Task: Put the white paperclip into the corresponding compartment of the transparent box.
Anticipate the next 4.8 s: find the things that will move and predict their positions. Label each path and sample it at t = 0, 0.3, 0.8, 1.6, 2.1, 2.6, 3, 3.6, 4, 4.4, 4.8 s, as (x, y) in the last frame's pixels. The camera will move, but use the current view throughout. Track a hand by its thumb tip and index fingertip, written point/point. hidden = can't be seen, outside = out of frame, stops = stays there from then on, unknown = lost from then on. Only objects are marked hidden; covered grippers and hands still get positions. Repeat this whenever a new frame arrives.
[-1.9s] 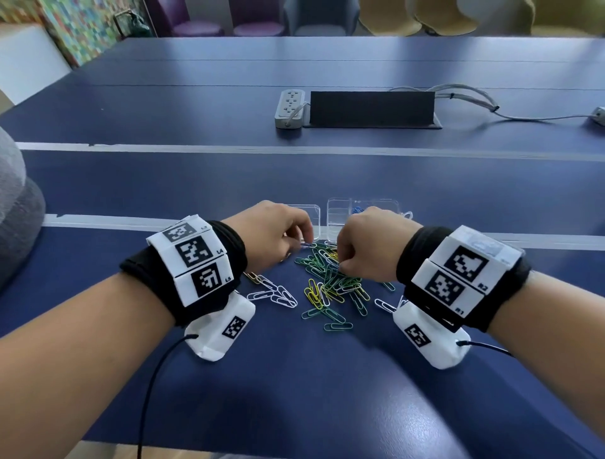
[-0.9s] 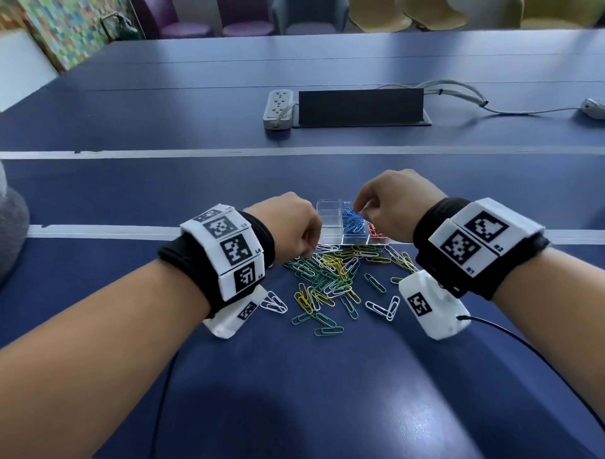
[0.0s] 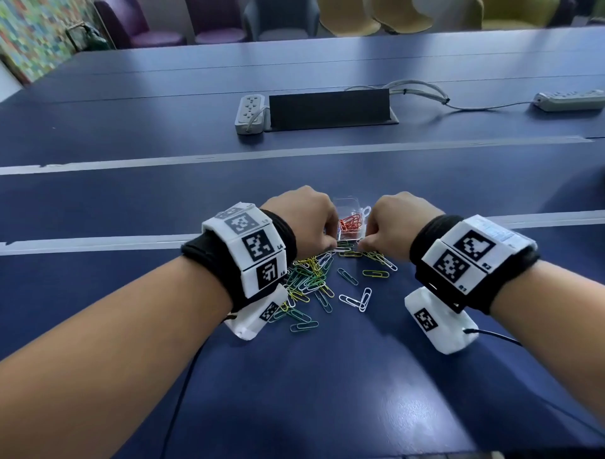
white paperclip: (350, 301) (350, 301) (350, 301) (350, 301) (337, 296) (331, 300) (350, 295) hidden hidden hidden hidden
white paperclip: (365, 299) (365, 299) (365, 299) (365, 299) (343, 308) (335, 308) (367, 313) stops
left hand: (339, 241)/(336, 242) (336, 255)/(333, 255) (331, 255)/(322, 257) (311, 270)/(329, 274) (338, 299)/(324, 280) (326, 293)/(322, 294) (306, 256)/(317, 262) (295, 210)/(309, 215) (301, 220)/(311, 204) (289, 224)/(301, 197) (285, 225)/(290, 202)
right hand: (353, 246)/(370, 242) (361, 245)/(369, 248) (391, 266)/(372, 265) (353, 283)/(338, 287) (350, 301)/(350, 298) (343, 309)/(346, 309) (351, 293)/(342, 293) (349, 194)/(336, 198) (326, 206)/(312, 208) (303, 203)/(293, 207) (307, 202)/(286, 204)

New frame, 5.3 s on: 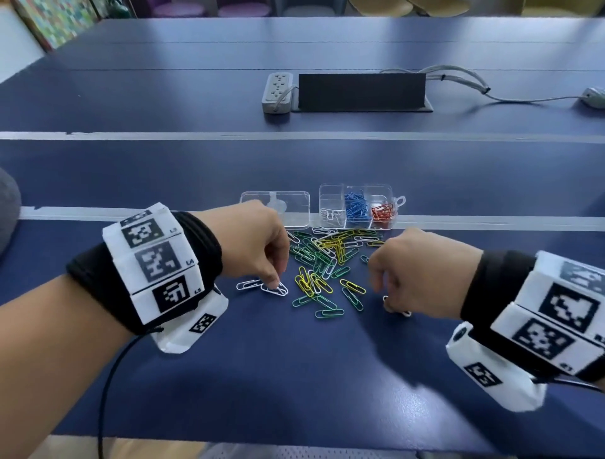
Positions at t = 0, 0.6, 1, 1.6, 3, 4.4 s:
white paperclip: (249, 285) (249, 285) (249, 285) (255, 282) (264, 283) hidden
left hand: (283, 283)/(283, 272) (274, 271)/(285, 278) (247, 252)/(242, 259) (256, 279)/(239, 283) (261, 295)/(263, 283) (327, 193)/(343, 183)
right hand: (381, 302)/(370, 291) (327, 236)/(345, 250) (320, 242)/(329, 246) (265, 278)/(265, 279) (354, 204)/(349, 217) (370, 241)/(373, 247)

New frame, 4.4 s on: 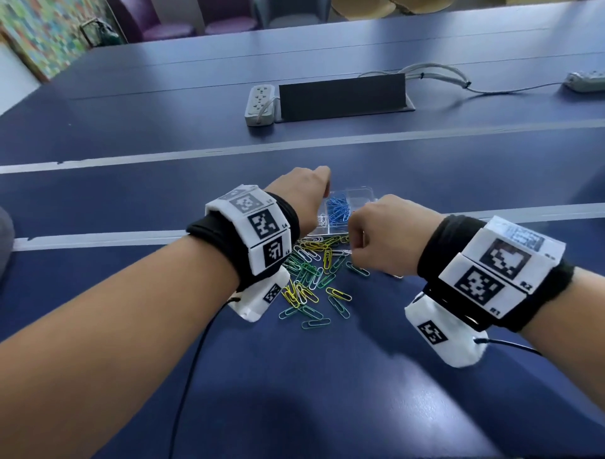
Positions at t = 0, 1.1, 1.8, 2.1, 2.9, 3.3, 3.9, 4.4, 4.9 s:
left hand: (309, 202)/(325, 191) (295, 215)/(325, 211) (304, 226)/(308, 232) (306, 245)/(311, 243) (303, 240)/(313, 240) (306, 204)/(321, 201) (315, 206)/(328, 207) (307, 256)/(307, 249) (294, 239)/(309, 231)
right hand: (352, 248)/(357, 253) (344, 246)/(352, 250) (346, 246)/(337, 252) (342, 243)/(337, 250) (339, 251)/(332, 253) (341, 252)/(329, 252) (354, 233)/(336, 241) (335, 243)/(329, 246) (320, 235)/(314, 250)

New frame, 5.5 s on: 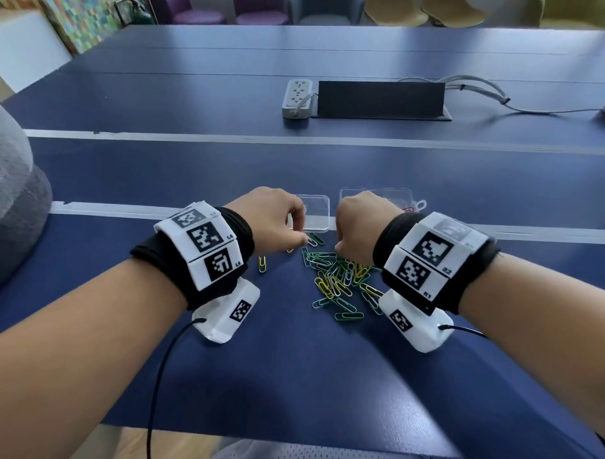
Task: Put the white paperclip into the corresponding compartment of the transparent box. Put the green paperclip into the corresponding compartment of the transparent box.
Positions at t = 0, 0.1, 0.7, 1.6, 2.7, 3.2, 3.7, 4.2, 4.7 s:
left hand: (308, 232)/(301, 236) (305, 239)/(310, 237) (313, 243)/(308, 248) (303, 244)/(305, 243) (323, 222)/(302, 238) (317, 237)/(318, 247) (321, 254)/(319, 260) (317, 252)/(319, 246) (311, 239)/(311, 247)
right hand: (336, 240)/(340, 241) (333, 243)/(350, 244) (354, 199)/(352, 203) (365, 198)/(351, 207) (355, 273)/(350, 274) (338, 263)/(348, 275) (337, 270)/(356, 273) (330, 271)/(333, 268) (360, 195)/(350, 198)

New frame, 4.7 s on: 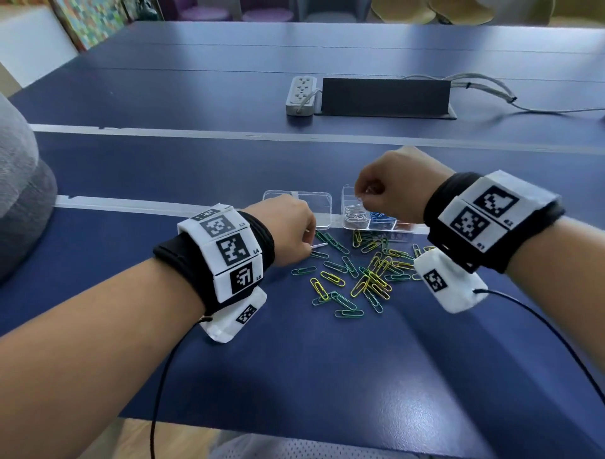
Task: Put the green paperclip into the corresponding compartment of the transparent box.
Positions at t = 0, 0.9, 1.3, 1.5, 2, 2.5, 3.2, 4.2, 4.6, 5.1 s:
left hand: (312, 236)/(312, 244) (333, 204)/(334, 209) (364, 197)/(359, 193) (369, 197)/(364, 186) (359, 203)/(373, 190) (340, 190)/(368, 193) (316, 232)/(329, 225) (320, 241)/(335, 244) (320, 251)/(332, 249) (312, 256)/(320, 251)
right hand: (362, 193)/(352, 196) (374, 186)/(353, 196) (383, 193)/(364, 194) (392, 193)/(370, 192) (397, 196)/(377, 196) (401, 203)/(380, 206) (371, 246)/(380, 243) (344, 247)/(335, 246) (351, 245)/(331, 251) (333, 253)/(324, 250)

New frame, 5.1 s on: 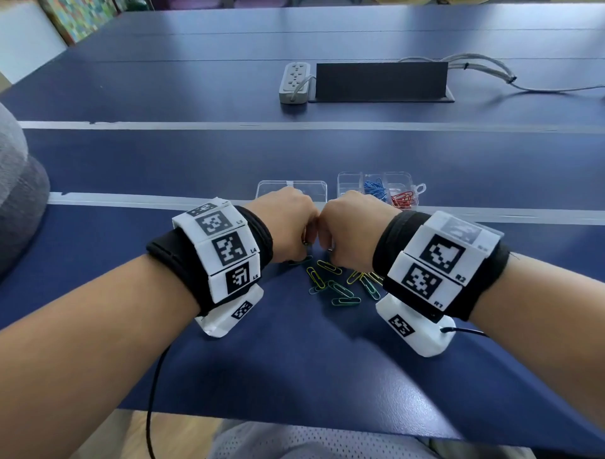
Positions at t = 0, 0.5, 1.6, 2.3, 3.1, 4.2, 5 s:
left hand: (308, 245)/(316, 240) (303, 232)/(305, 244) (302, 222)/(323, 232) (336, 154)/(355, 156) (355, 168)/(381, 166) (330, 231)/(335, 228) (345, 236)/(342, 240)
right hand: (329, 240)/(320, 239) (334, 253)/(323, 262) (361, 172)/(346, 181) (359, 153)/(344, 154) (425, 164)/(398, 162) (396, 246)/(385, 231) (405, 255)/(401, 266)

